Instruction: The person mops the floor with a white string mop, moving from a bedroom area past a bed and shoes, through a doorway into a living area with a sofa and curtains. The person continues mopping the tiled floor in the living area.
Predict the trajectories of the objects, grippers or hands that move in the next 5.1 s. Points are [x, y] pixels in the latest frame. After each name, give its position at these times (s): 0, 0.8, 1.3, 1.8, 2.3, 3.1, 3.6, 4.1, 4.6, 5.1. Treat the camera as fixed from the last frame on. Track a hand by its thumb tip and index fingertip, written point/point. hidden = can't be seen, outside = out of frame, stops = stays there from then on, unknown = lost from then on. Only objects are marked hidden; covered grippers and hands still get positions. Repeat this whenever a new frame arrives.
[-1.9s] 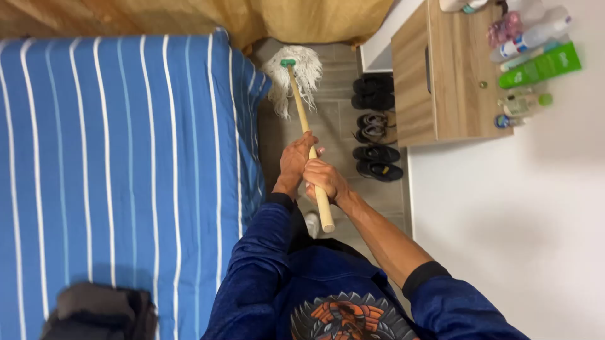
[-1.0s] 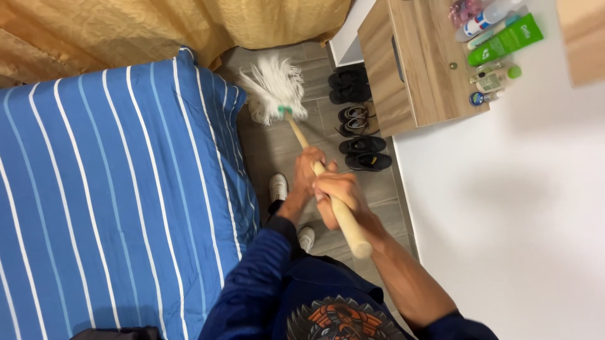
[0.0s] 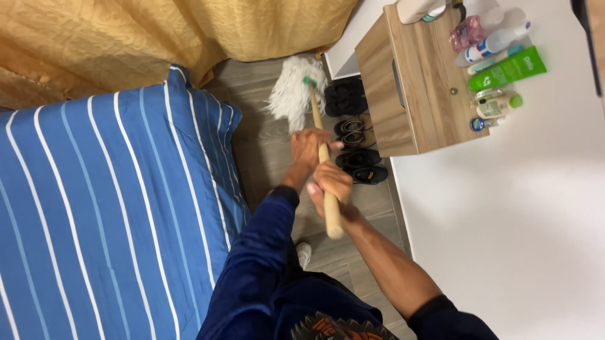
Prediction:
white string mop with wooden handle: [317, 115] [290, 135] [256, 110] [291, 185] [314, 313] [315, 234] [333, 272] outside outside outside
left hand: [341, 143]/[325, 150] [335, 172]/[329, 174] [284, 151]/[284, 139] [323, 201]/[317, 196] [357, 260]/[345, 277] [343, 243]/[331, 235] [363, 270]/[349, 268] outside outside outside
right hand: [311, 183]/[320, 196] [351, 203]/[344, 210] [297, 173]/[290, 176] [342, 258]/[341, 270] [391, 334]/outside [333, 331]/[336, 333] outside outside outside outside

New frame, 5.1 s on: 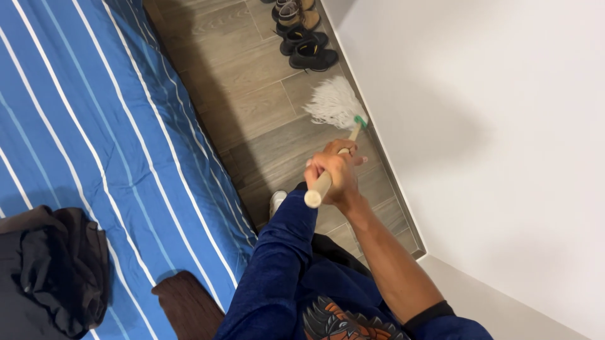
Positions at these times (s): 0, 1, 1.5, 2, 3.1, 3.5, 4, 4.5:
white string mop with wooden handle: [354, 135] [305, 220] [376, 210] [391, 250] [379, 299] [419, 285] [387, 328] outside
left hand: [319, 159]/[340, 167] [335, 213]/[335, 211] [397, 215]/[385, 221] [419, 262]/[401, 258] [399, 288]/[391, 296] [421, 296]/[413, 287] [402, 335]/[394, 331] outside/[347, 336]
right hand: [312, 162]/[324, 179] [393, 240]/[402, 257] [403, 283]/[418, 300] [443, 313]/[437, 330] outside outside outside outside

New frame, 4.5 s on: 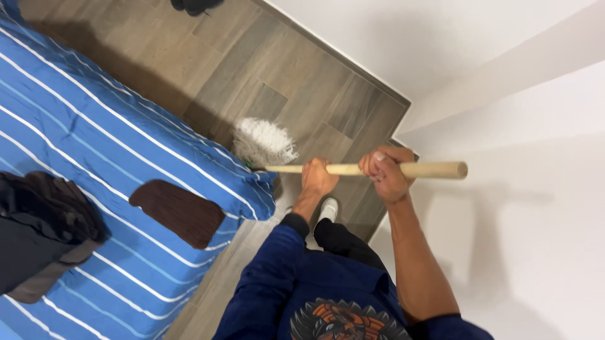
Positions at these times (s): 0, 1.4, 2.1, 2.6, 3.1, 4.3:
white string mop with wooden handle: [294, 169] [385, 168] [333, 252] [400, 193] [434, 165] [294, 326]
left hand: [339, 171]/[332, 170] [430, 179]/[404, 186] [363, 237]/[359, 249] [414, 195]/[405, 208] [422, 197]/[418, 187] [326, 304]/[325, 309]
right hand: [374, 153]/[380, 177] [476, 184]/[464, 209] [425, 291]/[424, 299] [450, 247]/[459, 270] [444, 209]/[439, 230] outside

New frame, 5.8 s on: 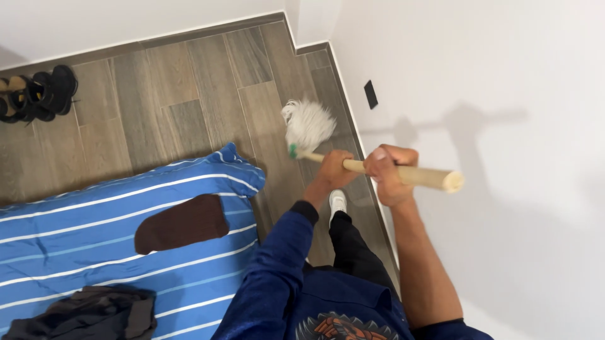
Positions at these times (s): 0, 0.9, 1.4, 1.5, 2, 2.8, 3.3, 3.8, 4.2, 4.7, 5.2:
white string mop with wooden handle: [317, 157] [321, 224] [368, 192] [374, 200] [358, 275] outside outside outside outside outside outside
left hand: [358, 168]/[349, 170] [360, 211]/[354, 217] [395, 215]/[385, 209] [401, 217]/[393, 213] [394, 265]/[386, 270] [370, 329]/[363, 337] outside/[419, 336] outside outside outside outside
right hand: [376, 146]/[376, 180] [384, 224]/[404, 246] [383, 254]/[403, 270] [393, 254]/[411, 274] [431, 311]/[446, 336] outside outside outside outside outside outside

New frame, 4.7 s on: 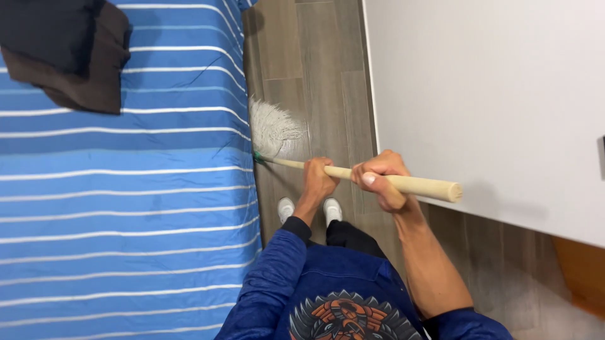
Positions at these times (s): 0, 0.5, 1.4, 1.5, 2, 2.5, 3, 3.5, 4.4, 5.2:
white string mop with wooden handle: [296, 164] [363, 154] [319, 218] [309, 225] [332, 253] [409, 233] [414, 259] [354, 281] outside [416, 265]
left hand: [338, 173]/[332, 175] [401, 166]/[388, 168] [352, 214]/[351, 217] [342, 215]/[342, 219] [364, 230]/[358, 234] [431, 210]/[429, 211] [433, 235]/[427, 234] [371, 254]/[369, 252] [367, 312]/[370, 324] [423, 223]/[416, 229]
right hand: [362, 177]/[379, 194] [403, 176]/[428, 195] [384, 245]/[401, 261] [376, 253]/[393, 266] [404, 282]/[425, 288] [468, 256]/[494, 268] [482, 272]/[500, 284] [445, 319]/[453, 319] outside [497, 329]/[522, 326]

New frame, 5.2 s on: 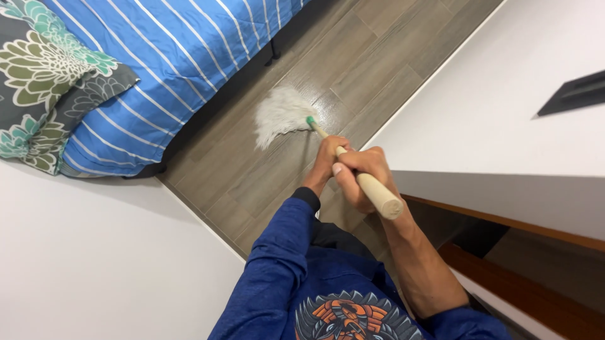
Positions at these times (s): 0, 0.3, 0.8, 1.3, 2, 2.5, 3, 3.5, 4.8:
white string mop with wooden handle: [321, 132] [313, 168] [256, 231] [279, 239] [365, 209] [320, 283] [326, 328] [412, 319] outside
left hand: [355, 153]/[345, 155] [353, 181]/[348, 178] [297, 222]/[295, 221] [319, 213]/[310, 222] [380, 211]/[374, 208] [354, 256]/[352, 260] [356, 298]/[356, 302] [426, 306]/[419, 307] outside
right hand: [334, 162]/[353, 186] [368, 169]/[379, 199] [313, 218]/[318, 238] [323, 236]/[344, 248] [351, 246]/[363, 259] [389, 296]/[399, 316] outside outside outside

